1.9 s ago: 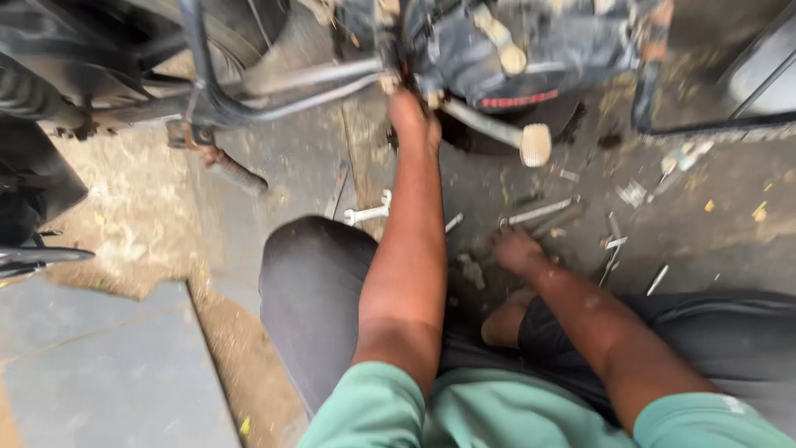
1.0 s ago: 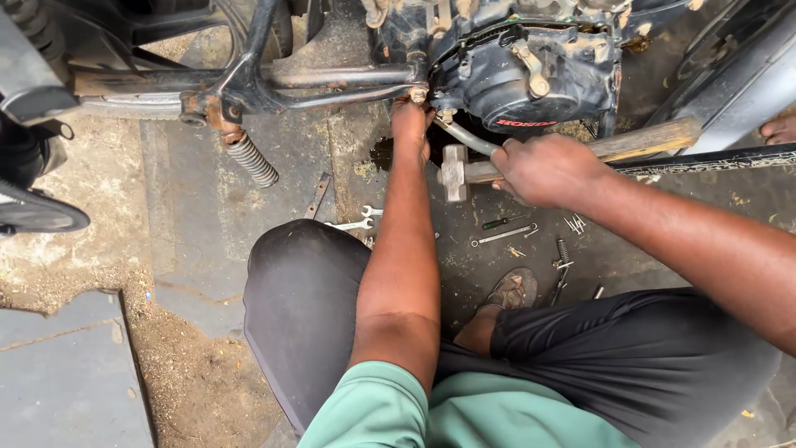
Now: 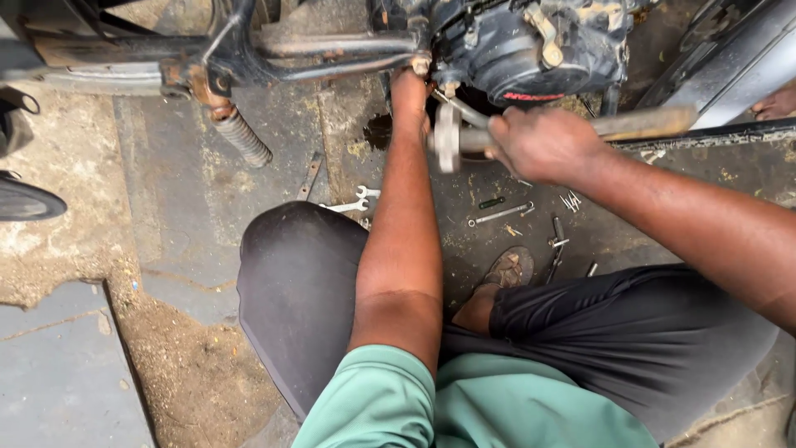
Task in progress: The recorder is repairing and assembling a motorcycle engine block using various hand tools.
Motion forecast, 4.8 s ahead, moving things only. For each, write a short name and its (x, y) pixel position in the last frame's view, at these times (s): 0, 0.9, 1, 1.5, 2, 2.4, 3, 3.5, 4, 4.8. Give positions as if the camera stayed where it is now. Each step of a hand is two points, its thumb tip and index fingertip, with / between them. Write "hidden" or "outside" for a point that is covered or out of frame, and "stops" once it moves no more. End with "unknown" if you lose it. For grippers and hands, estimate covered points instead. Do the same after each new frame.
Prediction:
wooden-handled sledge hammer: (557, 132) (562, 132) (563, 137) (557, 130) (562, 124) (571, 116) (577, 130) (565, 134) stops
left hand: (415, 70)/(421, 58) (418, 72)/(423, 61) (419, 71)/(424, 60) (407, 70)/(414, 66) (420, 65)/(440, 60) (418, 69)/(449, 73) (408, 67)/(432, 64) (405, 65)/(438, 63) (407, 64)/(441, 64) (404, 69)/(440, 69)

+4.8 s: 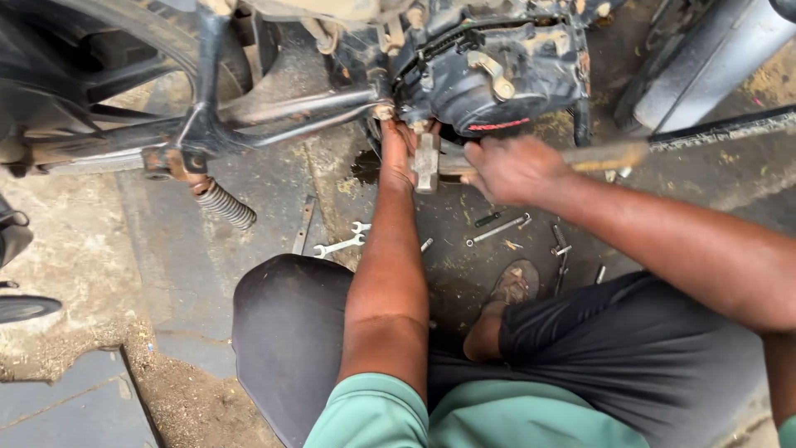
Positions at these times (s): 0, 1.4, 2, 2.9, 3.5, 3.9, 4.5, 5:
wooden-handled sledge hammer: (525, 161) (540, 171) (486, 266) (484, 253) stops
black Honda engine side cover: (495, 81) (497, 88) (476, 85) (488, 100) (485, 104) (478, 118) (452, 92) (421, 83)
left hand: (382, 108)/(418, 102) (383, 111)/(408, 101) (389, 96)/(404, 92) (393, 109)/(407, 92) (396, 118)/(411, 100) (397, 125)/(410, 111) (396, 105)/(415, 107) (393, 108)/(405, 101)
right hand: (471, 178)/(485, 156) (478, 197)/(489, 172) (472, 277)/(469, 273) (580, 79)/(558, 77) (580, 87)/(549, 84) (570, 102)/(543, 95) (531, 75)/(500, 57) (464, 75)/(463, 67)

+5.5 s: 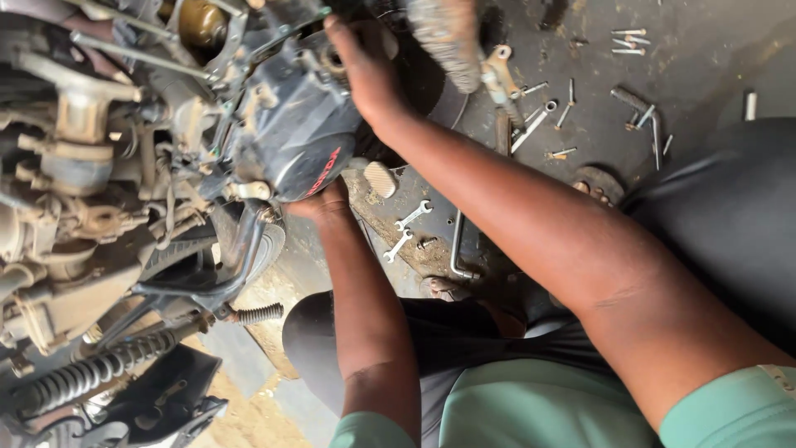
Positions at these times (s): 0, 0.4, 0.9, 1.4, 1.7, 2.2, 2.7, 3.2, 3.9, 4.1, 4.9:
wooden-handled sledge hammer: (502, 139) (502, 139) (502, 139) (502, 139) (502, 139) (502, 139) (502, 139) (502, 139) (491, 168) (500, 165) (334, 146)
black Honda engine side cover: (296, 122) (309, 117) (298, 109) (298, 87) (304, 73) (292, 75) (299, 56) (304, 72) (310, 73) (308, 53) (285, 13)
left hand: (272, 181)/(281, 148) (280, 187)/(274, 161) (268, 190)/(264, 161) (278, 173)/(273, 152) (295, 158)/(283, 139) (299, 160)/(295, 148) (284, 151)/(281, 137) (268, 158)/(269, 135) (263, 167)/(261, 142) (276, 154)/(276, 141) (286, 113)/(282, 103)
right hand: (333, 26)/(345, 36) (342, 19)/(337, 22) outside/(313, 7) outside outside outside/(250, 1) outside outside (497, 199)/(479, 196) (491, 197)/(481, 195) (321, 231)/(312, 200)

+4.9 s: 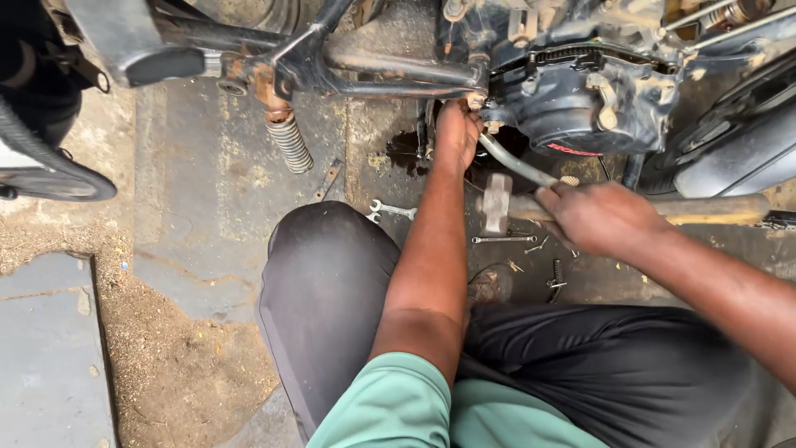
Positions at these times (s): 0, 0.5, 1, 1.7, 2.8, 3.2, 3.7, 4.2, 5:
wooden-handled sledge hammer: (616, 209) (601, 185) (596, 186) (594, 187) (589, 192) (589, 203) (582, 228) (573, 260) (674, 254)
black Honda engine side cover: (581, 107) (583, 111) (581, 108) (585, 111) (582, 110) (585, 104) (584, 96) (605, 60) (605, 60)
left hand: (463, 95)/(472, 90) (464, 103)/(473, 99) (466, 93)/(479, 91) (468, 95)/(477, 96) (468, 94)/(481, 92) (467, 93)/(480, 88) (463, 85)/(471, 77) (417, 135)/(416, 140) (446, 214)/(451, 209)
right hand: (548, 223)/(552, 200) (541, 192)/(546, 170) (531, 195)/(543, 173) (542, 190)/(544, 174) (533, 201)/(538, 179) (530, 209)/(544, 190) (528, 228)/(543, 213) (519, 278)/(514, 257) (597, 259)/(599, 243)

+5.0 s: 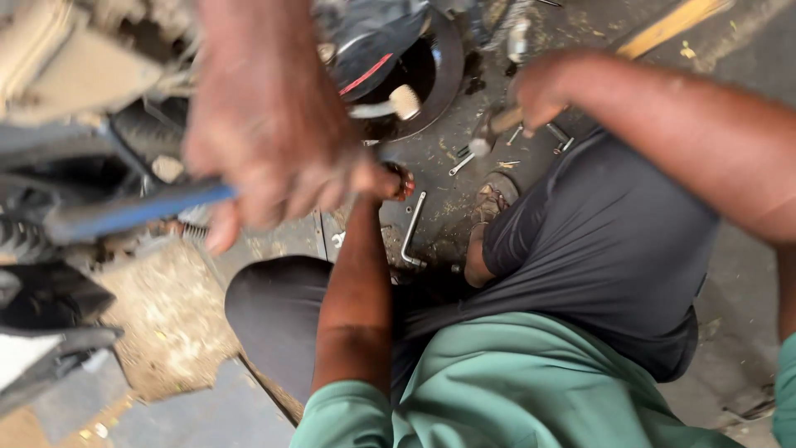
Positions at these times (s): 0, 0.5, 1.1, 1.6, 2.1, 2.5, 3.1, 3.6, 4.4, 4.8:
wooden-handled sledge hammer: (585, 72) (625, 238) (553, 258) (551, 241) (549, 209) (547, 163) (478, 191) (476, 196) (480, 186) (485, 180)
left hand: (412, 192)/(415, 184) (434, 184)/(439, 187) (442, 152)/(437, 128) (287, 192)/(285, 181) (297, 201)/(287, 189) (305, 197)/(293, 189) (306, 201)/(294, 193) (310, 198)/(297, 190) (320, 192)/(308, 180) (322, 187)/(310, 177)
right hand: (531, 137)/(532, 114) (566, 187)/(573, 188) (549, 269)/(560, 263) (588, 205)/(587, 199) unknown

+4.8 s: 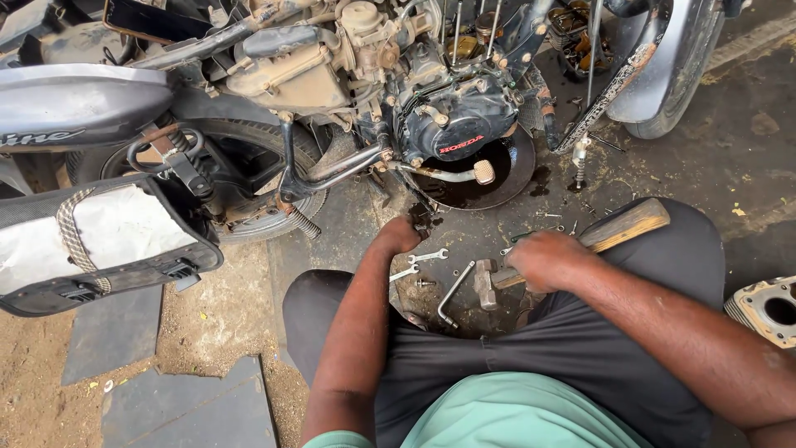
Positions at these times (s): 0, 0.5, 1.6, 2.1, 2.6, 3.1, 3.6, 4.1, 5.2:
wooden-handled sledge hammer: (568, 253) (546, 257) (465, 170) (463, 173) (470, 176) (465, 173) stops
black Honda engine side cover: (458, 122) (458, 122) (454, 145) (464, 143) (467, 138) (470, 139) (468, 137) (467, 139) (473, 135)
left hand: (427, 235)/(418, 227) (408, 207)/(405, 202) (408, 179)/(413, 177) (416, 178)/(420, 176) (421, 176)/(425, 172) (419, 179)/(424, 175) (419, 172)/(425, 166) (419, 175)/(424, 168) (424, 177)/(430, 171)
right hand: (537, 279)/(524, 274) (518, 279)/(501, 273) (437, 197)/(440, 184) stops

